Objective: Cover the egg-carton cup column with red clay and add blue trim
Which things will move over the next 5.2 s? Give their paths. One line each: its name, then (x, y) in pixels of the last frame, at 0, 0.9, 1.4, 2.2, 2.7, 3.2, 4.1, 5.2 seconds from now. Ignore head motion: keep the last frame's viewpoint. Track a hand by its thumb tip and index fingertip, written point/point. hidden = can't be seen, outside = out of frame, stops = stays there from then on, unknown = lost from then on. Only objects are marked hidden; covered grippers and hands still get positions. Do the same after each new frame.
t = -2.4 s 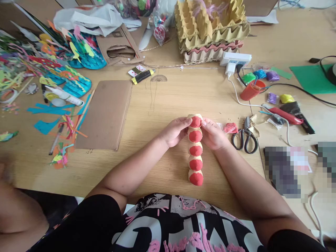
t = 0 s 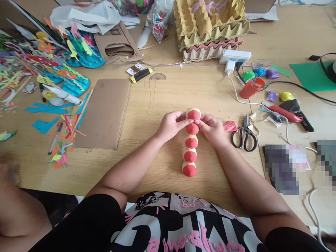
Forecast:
egg-carton cup column with red clay: (191, 143) (190, 145) (194, 144) (194, 145) (194, 145) (195, 147) (196, 151) (196, 153)
left hand: (196, 118)/(191, 119) (193, 115)/(188, 123) (192, 115)/(188, 120) (189, 111)/(190, 119) (191, 112)/(190, 122) (192, 113)/(191, 122) (193, 116)/(193, 122) (196, 115)/(193, 125)
right hand: (192, 119)/(193, 123) (190, 121)/(196, 125) (203, 113)/(196, 122) (202, 116)/(196, 121) (201, 117)/(195, 121) (202, 117)/(201, 124) (198, 113)/(195, 121) (196, 116)/(196, 124)

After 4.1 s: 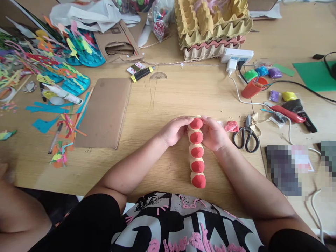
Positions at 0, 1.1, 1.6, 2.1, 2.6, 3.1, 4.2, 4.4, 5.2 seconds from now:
egg-carton cup column with red clay: (197, 152) (198, 154) (197, 155) (196, 157) (192, 149) (191, 144) (194, 145) (195, 146) (193, 153)
left hand: (194, 116)/(194, 122) (197, 115)/(194, 125) (197, 116)/(193, 127) (199, 120)/(195, 127) (193, 111)/(196, 118) (192, 111)/(189, 119) (194, 114)/(190, 117) stops
right hand: (199, 113)/(196, 121) (198, 116)/(197, 124) (197, 117)/(197, 124) (195, 120)/(197, 126) (196, 115)/(192, 121) (199, 118)/(195, 119) (200, 116)/(198, 119) (202, 117)/(198, 121) (196, 117)/(194, 122)

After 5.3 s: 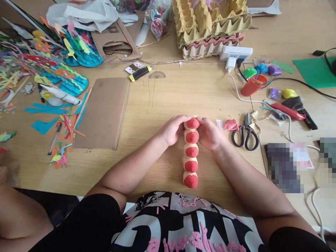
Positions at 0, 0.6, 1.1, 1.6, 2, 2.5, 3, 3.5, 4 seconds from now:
egg-carton cup column with red clay: (192, 152) (192, 146) (192, 147) (194, 141) (193, 141) (192, 137) stops
left hand: (192, 115)/(192, 122) (197, 114)/(196, 117) (198, 114)/(194, 118) (192, 121)/(192, 108) (189, 120)/(193, 110) (185, 118)/(187, 112) (179, 116)/(182, 108) stops
right hand: (194, 116)/(194, 122) (198, 117)/(195, 122) (197, 116)/(194, 122) (202, 107)/(199, 116) (200, 118)/(196, 118) (197, 118)/(196, 120) (234, 86)/(229, 87) (275, 45)/(259, 78) unknown

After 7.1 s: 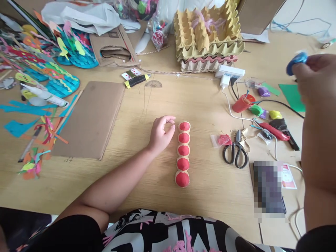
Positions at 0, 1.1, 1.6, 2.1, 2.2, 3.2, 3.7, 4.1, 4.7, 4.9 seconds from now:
bag of blue clay: (297, 64) (158, 125) (179, 151) (178, 154) (175, 154) (164, 134) (159, 126) (166, 124) (176, 159) (184, 159)
bag of red clay: (223, 140) hidden (200, 156) (197, 165) (195, 166) (192, 164) (227, 131) (230, 129) stops
left hand: (172, 125)/(174, 119) (152, 103)/(157, 120) (195, 148)/(192, 150) (198, 158)/(191, 162) (197, 157)/(190, 165) (191, 151)/(188, 159) (166, 104)/(168, 109) (171, 120)/(171, 112) (185, 170)/(183, 143) (186, 167)/(187, 150)
right hand: (291, 68)/(290, 65) (217, 140)/(214, 139) (195, 148)/(198, 156) (198, 162)/(199, 165) (195, 162)/(197, 163) (197, 152)/(204, 157) (234, 124)/(235, 130) (235, 122)/(238, 115) (176, 175)/(179, 163) (188, 168)/(188, 158)

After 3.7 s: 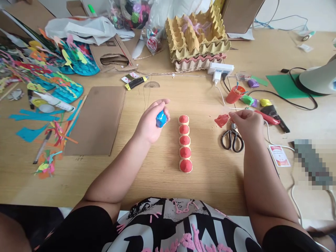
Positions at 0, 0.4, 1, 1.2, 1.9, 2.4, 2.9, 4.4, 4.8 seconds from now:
bag of blue clay: (161, 119) (167, 117) (179, 146) (185, 146) (192, 149) (189, 143) (199, 137) (202, 142) (203, 146)
left hand: (166, 97)/(167, 103) (171, 112)/(171, 106) (187, 150)/(183, 131) (189, 149)/(188, 137) (186, 150)/(180, 154) (192, 148)/(185, 152) (197, 148)/(192, 155) (192, 139)/(187, 148) (193, 135)/(190, 141)
right hand: (228, 113)/(230, 119) (229, 110)/(231, 104) (180, 159)/(182, 150) (190, 151)/(190, 144) (198, 145)/(197, 150) (206, 140)/(208, 140) (198, 148)/(197, 156) (199, 149)/(202, 149) (191, 152)/(197, 140)

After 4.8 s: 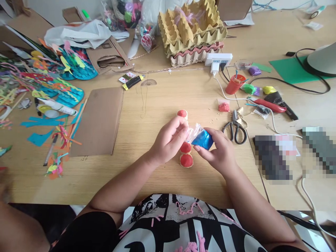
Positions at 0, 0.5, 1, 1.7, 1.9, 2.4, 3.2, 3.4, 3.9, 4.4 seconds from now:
bag of blue clay: (201, 139) (203, 138) (206, 143) (208, 145) (211, 147) (204, 137) (203, 142) (204, 143) (207, 142) (210, 146)
left hand: (189, 127)/(187, 134) (194, 140)/(195, 140) (198, 146)/(193, 144) (200, 146)/(194, 146) (200, 145)/(198, 146) (196, 143)/(191, 143) (197, 145)/(197, 136) (200, 147)/(199, 137) (201, 147)/(201, 142) (204, 154)/(205, 146)
right hand: (190, 146)/(196, 133) (196, 142)/(196, 137) (195, 146)/(201, 139) (196, 145)/(201, 143) (202, 145)/(202, 147) (203, 143)/(202, 133) (198, 145)/(199, 145) (199, 146)/(200, 145) (202, 151)/(204, 133) (205, 154)/(201, 143)

